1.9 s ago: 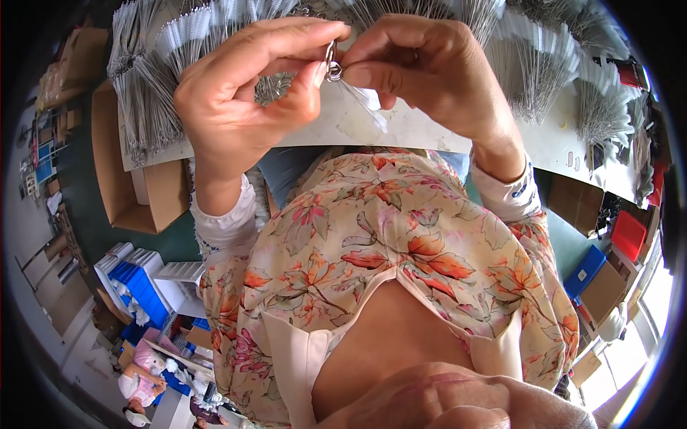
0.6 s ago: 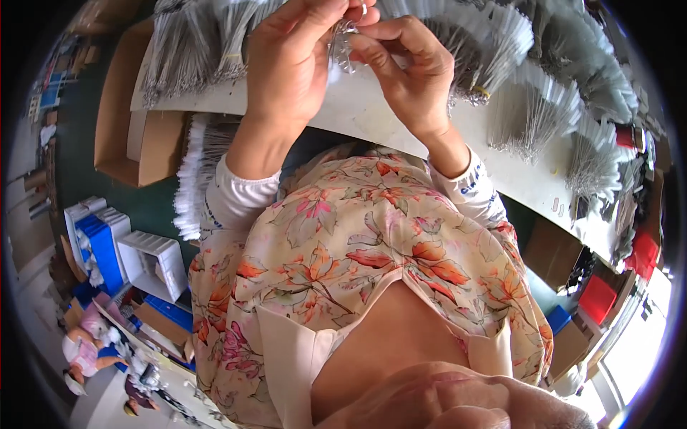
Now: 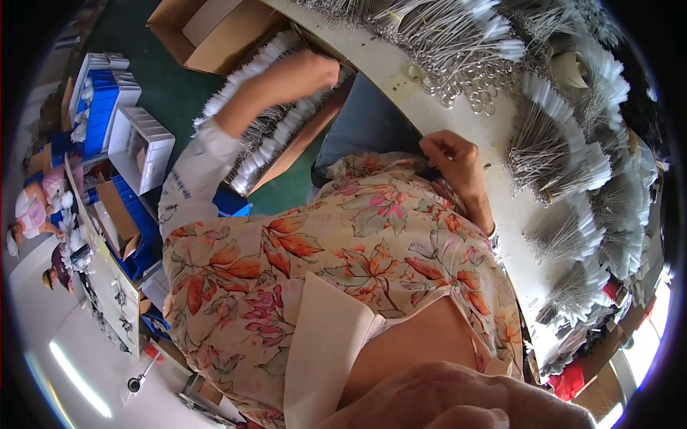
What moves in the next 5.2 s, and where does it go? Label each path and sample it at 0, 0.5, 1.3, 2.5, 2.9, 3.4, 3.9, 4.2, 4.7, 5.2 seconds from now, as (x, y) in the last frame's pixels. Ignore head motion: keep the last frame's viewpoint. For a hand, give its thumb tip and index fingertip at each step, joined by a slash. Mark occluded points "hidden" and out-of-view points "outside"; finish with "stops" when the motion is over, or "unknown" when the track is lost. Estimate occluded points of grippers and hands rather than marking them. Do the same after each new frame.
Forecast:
bunch of white-bristled wire brushes: hidden hidden hidden hidden (563, 1) outside outside hidden (578, 4) (637, 163)
left hand: (329, 80)/(328, 81) (341, 67)/(345, 64) (329, 65)/(333, 59) outside (559, 0)/outside outside outside outside (578, 7)/(572, 16) (622, 158)/(633, 156)
right hand: (426, 146)/(426, 142) (444, 154)/(444, 154) (434, 157)/(434, 156) (611, 92)/(611, 93) (641, 162)/(637, 158) (611, 148)/(611, 155) (637, 169)/(642, 166) (628, 242)/(625, 244) (646, 218)/(643, 220) (637, 170)/(638, 148)

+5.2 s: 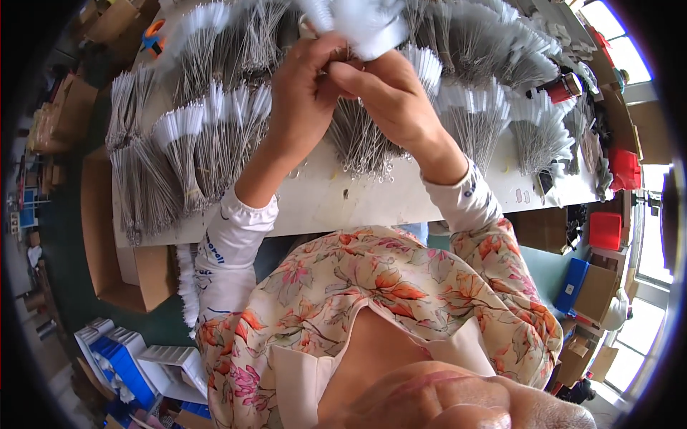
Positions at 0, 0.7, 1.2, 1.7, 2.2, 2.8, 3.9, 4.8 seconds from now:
bunch of white-bristled wire brushes: (352, 48) (446, 171) (401, 219) (396, 206) (367, 199) (372, 200) (349, 213) (353, 183)
left hand: (346, 66)/(347, 49) (362, 198)/(364, 183) (351, 209)/(351, 197) (320, 177)/(321, 160) (336, 199)/(333, 187) (331, 194)/(324, 189) (334, 212)/(328, 200) (291, 168)/(305, 163)
right hand: (347, 60)/(331, 44) (424, 180)/(425, 182) (374, 212)/(374, 219) (369, 185)/(361, 196) (350, 192)/(345, 194) (342, 191)/(344, 189) (341, 205)/(337, 214) (329, 185)/(328, 180)

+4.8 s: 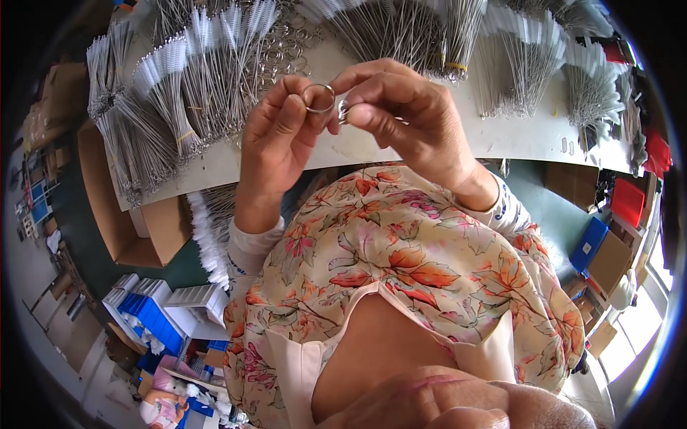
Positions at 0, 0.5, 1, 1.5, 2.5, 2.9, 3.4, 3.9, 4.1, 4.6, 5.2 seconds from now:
bunch of white-bristled wire brushes: (386, 116) (422, 109) (389, 115) (326, 83) (332, 90) (331, 90) (329, 104) (389, 126) stops
metal key ring: (318, 98) (334, 110) (314, 116) (305, 81) (290, 84) (300, 85) (305, 92) (307, 143) stops
bunch of white-bristled wire brushes: hidden hidden hidden hidden hidden hidden hidden hidden hidden outside (542, 57)
left hand: (291, 98)/(313, 89) (322, 114)/(322, 87) (311, 124)/(314, 93) (301, 101)/(288, 69) (285, 97)/(286, 61) (295, 97)/(290, 61) (296, 97)/(298, 65) (248, 53)/(231, 60) (241, 58)/(229, 62) (134, 82)/(141, 82) (134, 130)/(139, 133)
right hand: (350, 119)/(348, 111) (343, 141)/(347, 132) (329, 149)/(323, 139) (321, 77)/(311, 91) (329, 84)/(324, 98) (326, 89)/(320, 79) (324, 92)/(320, 94) (331, 137)/(326, 131) (394, 28)/(401, 25) (421, 3)/(424, 4) (540, 51)/(542, 52)

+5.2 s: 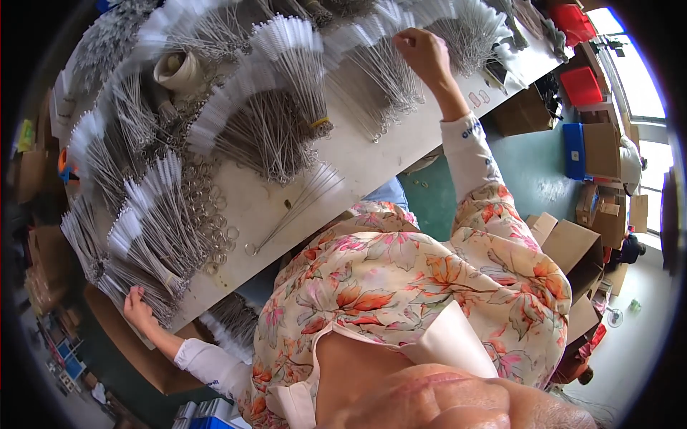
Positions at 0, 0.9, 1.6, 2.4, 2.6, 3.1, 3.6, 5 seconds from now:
bunch of white-bristled wire brushes: (298, 206) (298, 206) (298, 206) (298, 206) (299, 206) (299, 207) (273, 229) (271, 229)
metal key ring: (250, 249) (250, 249) hidden hidden hidden (247, 249) (226, 255) (208, 242)
bunch of white-bristled wire brushes: (401, 41) (468, 12) (235, 111) (253, 221) (266, 222) (346, 185) (284, 236) (253, 233)
left hand: (131, 286)/(135, 287) (117, 290)/(119, 281) (242, 140)/(230, 116) (279, 253)/(212, 168) (262, 241)/(247, 227) (250, 245)/(247, 248) (229, 255)/(226, 246) (201, 239)/(206, 227)
right hand: (395, 38)/(399, 36) (461, 8)/(470, 10) (238, 143)/(211, 124) (247, 222)/(245, 222) (261, 224)/(265, 230) (320, 208)/(316, 205) (256, 245)/(260, 250) (234, 232)/(233, 225)

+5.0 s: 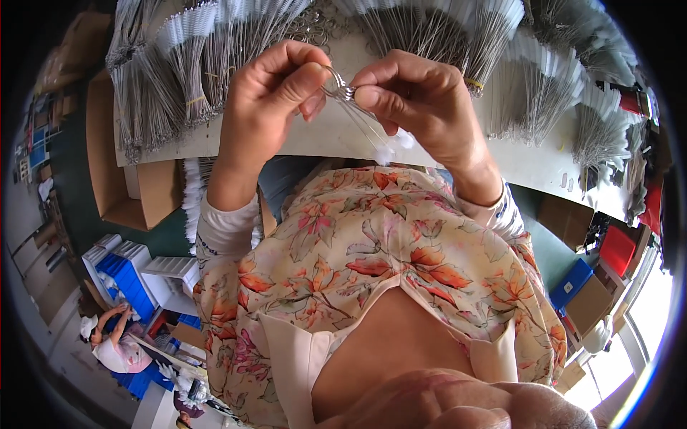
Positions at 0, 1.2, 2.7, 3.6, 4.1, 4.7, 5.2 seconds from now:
bunch of white-bristled wire brushes: (365, 127) (195, 176) hidden hidden hidden hidden hidden
metal key ring: (332, 82) (193, 166) hidden hidden hidden hidden hidden
bunch of white-bristled wire brushes: (378, 116) (193, 179) hidden hidden hidden hidden hidden
bunch of white-bristled wire brushes: hidden hidden hidden outside hidden (118, 41) (146, 74)
left hand: (317, 73)/(328, 67) (152, 164)/(179, 149) outside/(159, 3) outside unknown
right hand: (361, 98)/(357, 90) (351, 110)/(352, 102) outside unknown

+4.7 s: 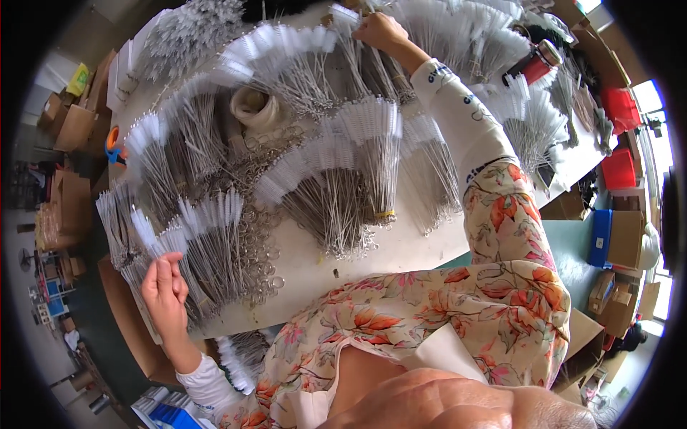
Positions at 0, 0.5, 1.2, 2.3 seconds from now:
bunch of white-bristled wire brushes: (157, 249) (182, 264) (256, 258) (403, 252)
left hand: (159, 262)/(176, 254) (188, 272)/(203, 267) (271, 224)/(263, 220) (318, 261)/(311, 253)
right hand: (353, 33)/(364, 28) (366, 27)/(374, 22) (307, 224)/(289, 196) (367, 264)/(365, 261)

